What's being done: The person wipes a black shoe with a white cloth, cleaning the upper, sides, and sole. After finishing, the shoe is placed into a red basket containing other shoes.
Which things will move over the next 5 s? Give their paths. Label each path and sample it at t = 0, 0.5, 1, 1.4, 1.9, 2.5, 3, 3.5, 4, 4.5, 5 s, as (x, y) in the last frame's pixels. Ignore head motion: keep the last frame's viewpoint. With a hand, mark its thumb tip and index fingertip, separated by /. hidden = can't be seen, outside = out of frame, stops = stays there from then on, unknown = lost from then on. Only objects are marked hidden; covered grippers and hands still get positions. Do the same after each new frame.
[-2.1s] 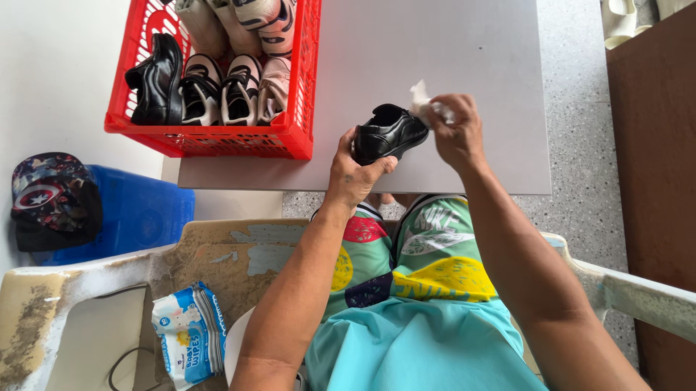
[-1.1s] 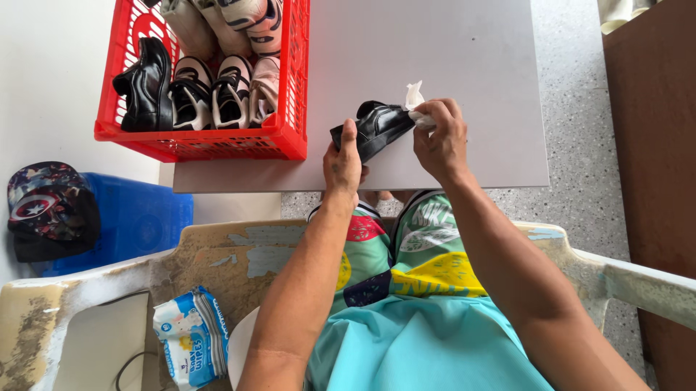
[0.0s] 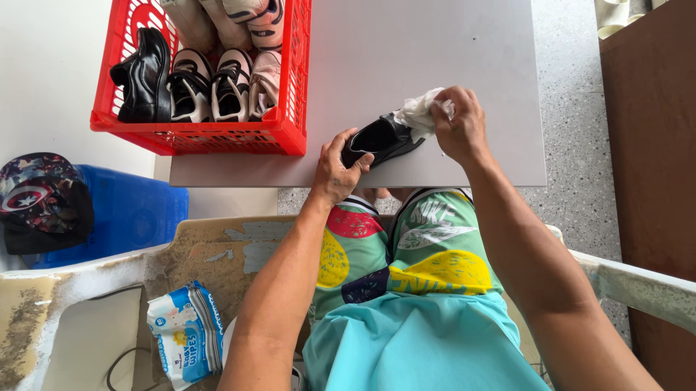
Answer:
black leather shoe: (385, 138) (379, 140) (380, 137) (380, 139) (387, 135) (381, 135) (384, 134) (395, 147) (404, 146) (410, 144) (405, 157)
white wipe cloth: (420, 112) (397, 108) (391, 116) (383, 118) (412, 103) (388, 117) (408, 103) (409, 107) (397, 132) (426, 103) (398, 127)
left hand: (372, 157)/(357, 132) (374, 174)/(353, 132) (373, 172)/(353, 132) (375, 173)/(352, 134) (373, 171)/(351, 132) (374, 171)/(351, 132) (375, 172)/(347, 129) (387, 185)/(385, 141) (385, 181)/(398, 143) (381, 174)/(406, 154) (387, 176)/(410, 158)
right hand: (434, 105)/(439, 100) (406, 119)/(395, 111) (410, 124)/(398, 120) (401, 127)/(391, 124) (416, 115)/(405, 112) (402, 128)/(390, 123) (419, 113)/(406, 106) (431, 121)/(419, 115) (427, 139)/(411, 133) (433, 119)/(421, 113) (424, 129)/(411, 129)

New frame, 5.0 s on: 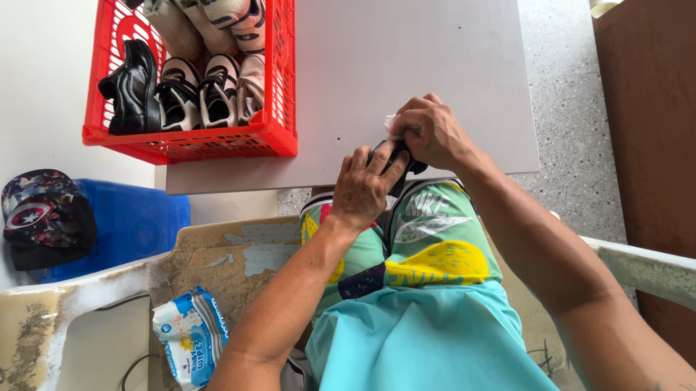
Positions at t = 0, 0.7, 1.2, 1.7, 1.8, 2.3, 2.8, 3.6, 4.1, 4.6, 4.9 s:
black leather shoe: (400, 154) (391, 142) (368, 140) (367, 141) (368, 141) (371, 139) (376, 137) (378, 120) (369, 133) (367, 135) (362, 139)
white wipe cloth: (391, 125) (402, 92) (400, 114) (371, 116) (370, 123) (372, 105) (369, 97) (366, 145) (416, 90) (387, 109) (366, 113)
left hand: (383, 175)/(405, 155) (381, 190)/(375, 145) (367, 176)/(340, 139) (366, 175)/(346, 135) (367, 177)/(348, 137) (369, 177)/(349, 138) (372, 178)/(355, 150) (374, 164)/(345, 136) (375, 154)/(358, 141) stops
right hand: (418, 125)/(404, 126) (412, 99)/(409, 86) (417, 88)/(402, 94) (390, 123)/(386, 106) (386, 131)/(375, 113) (383, 113)/(376, 111) (383, 88)/(374, 91) (380, 146)/(378, 135) (423, 92)/(421, 82) (389, 118)/(393, 112) (398, 128)/(380, 121)

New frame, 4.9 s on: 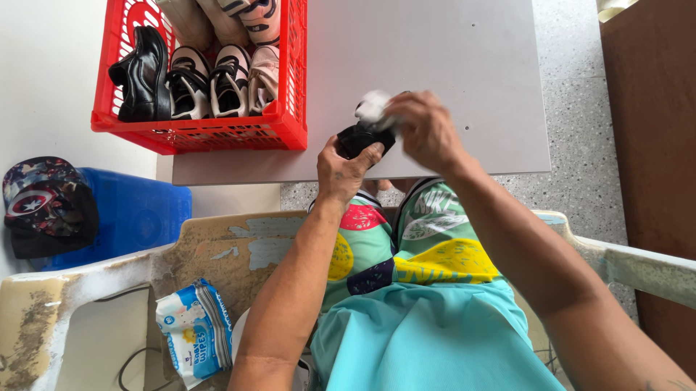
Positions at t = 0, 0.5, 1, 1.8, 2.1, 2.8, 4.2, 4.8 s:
black leather shoe: (370, 133) (380, 126) (376, 127) (379, 99) (383, 102) (412, 112) (369, 140) (369, 143)
white wipe cloth: (374, 108) (403, 86) (402, 88) (377, 88) (376, 68) (400, 81) (418, 121) (386, 117)
left hand: (381, 148)/(369, 137) (382, 151)/(369, 137) (384, 146)/(368, 134) (407, 113)/(359, 61) (412, 108)/(341, 50) (402, 137)/(362, 64) (376, 164)/(352, 128) (384, 164)/(359, 128)
right hand: (406, 123)/(389, 115) (415, 107)/(402, 100) (415, 108)/(402, 103) (401, 117)/(381, 99) (405, 102)/(382, 85) (408, 79)/(402, 68) (426, 108)/(405, 100) (392, 127)/(386, 102)

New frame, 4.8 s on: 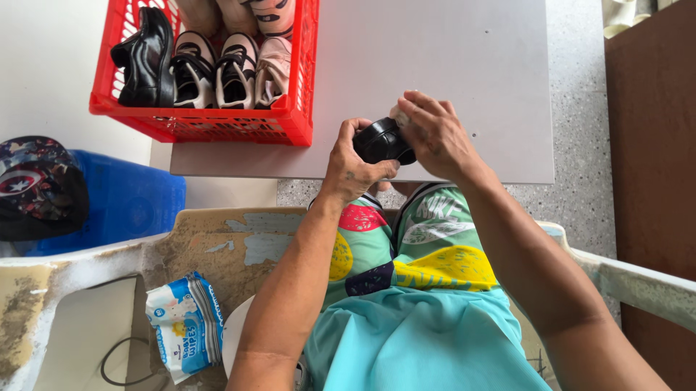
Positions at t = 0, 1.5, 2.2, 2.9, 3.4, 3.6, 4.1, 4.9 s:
white wipe cloth: (400, 117) (407, 110) (416, 103) (405, 111) (397, 120) (422, 102) (374, 126) (419, 103)
left hand: (397, 165)/(373, 126) (379, 167)/(360, 133) (382, 171)/(364, 137) (384, 172)/(366, 135) (383, 171)/(366, 135) (383, 172)/(366, 137) (394, 165)/(367, 134) (376, 164)/(357, 134)
right hand: (406, 128)/(402, 102) (422, 122)/(407, 112) (424, 116)/(410, 107) (420, 118)/(404, 109) (414, 124)/(401, 116) (429, 109)/(418, 100) (392, 139)/(371, 128) (422, 114)/(405, 108)

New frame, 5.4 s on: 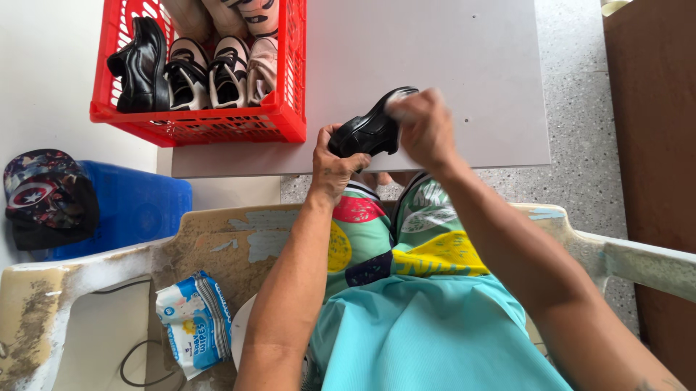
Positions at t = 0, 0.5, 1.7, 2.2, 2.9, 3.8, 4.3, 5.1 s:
black leather shoe: (371, 127) (369, 135) (370, 118) (385, 116) (365, 121) (371, 107) (364, 110) (380, 97)
white wipe cloth: (396, 104) (372, 117) (385, 99) (414, 111) (385, 110) (400, 81) (381, 99) (368, 122)
left hand: (368, 159)/(348, 128) (373, 164)/(355, 132) (391, 144)/(352, 99) (391, 149)/(368, 110) (388, 135)/(353, 120) (380, 137)/(357, 108) (376, 133)/(356, 113) (344, 105)/(351, 108)
right hand: (409, 114)/(391, 106) (399, 117)/(382, 111) (398, 101)/(377, 93) (410, 120)/(402, 107) (400, 119)/(384, 98) (404, 94)/(390, 77) (397, 105)/(381, 89) (387, 115)/(374, 99)

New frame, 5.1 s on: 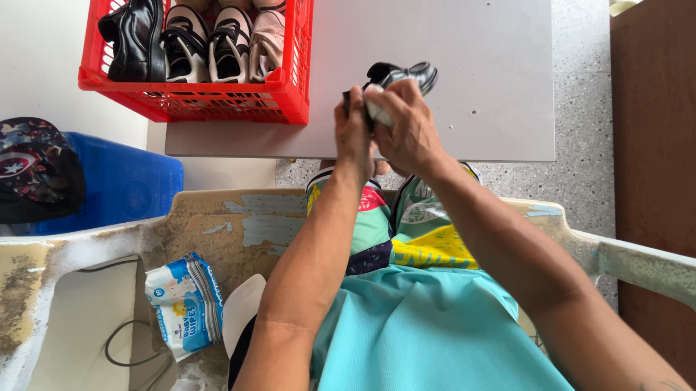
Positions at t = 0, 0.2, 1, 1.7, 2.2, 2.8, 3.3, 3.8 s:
black leather shoe: (389, 85) (391, 94) (385, 93) (382, 98) (393, 106) (406, 118) (414, 120) (406, 134)
white wipe cloth: (377, 109) (427, 72) (427, 77) (417, 81) (430, 75) (431, 95) (450, 88) (409, 100)
left hand: (354, 89)/(358, 94) (362, 95)/(365, 105) (355, 90)/(358, 104) (379, 112)/(365, 112) (398, 129)/(385, 117) (398, 151)/(379, 115) (402, 167)/(392, 123) (386, 156)/(399, 126)
right hand: (397, 102)/(385, 85) (425, 84)/(408, 71) (429, 89)/(408, 78) (423, 85)/(405, 79) (435, 87)/(418, 75) (434, 96)/(424, 87) (445, 88)/(440, 77) (432, 102)/(410, 93)

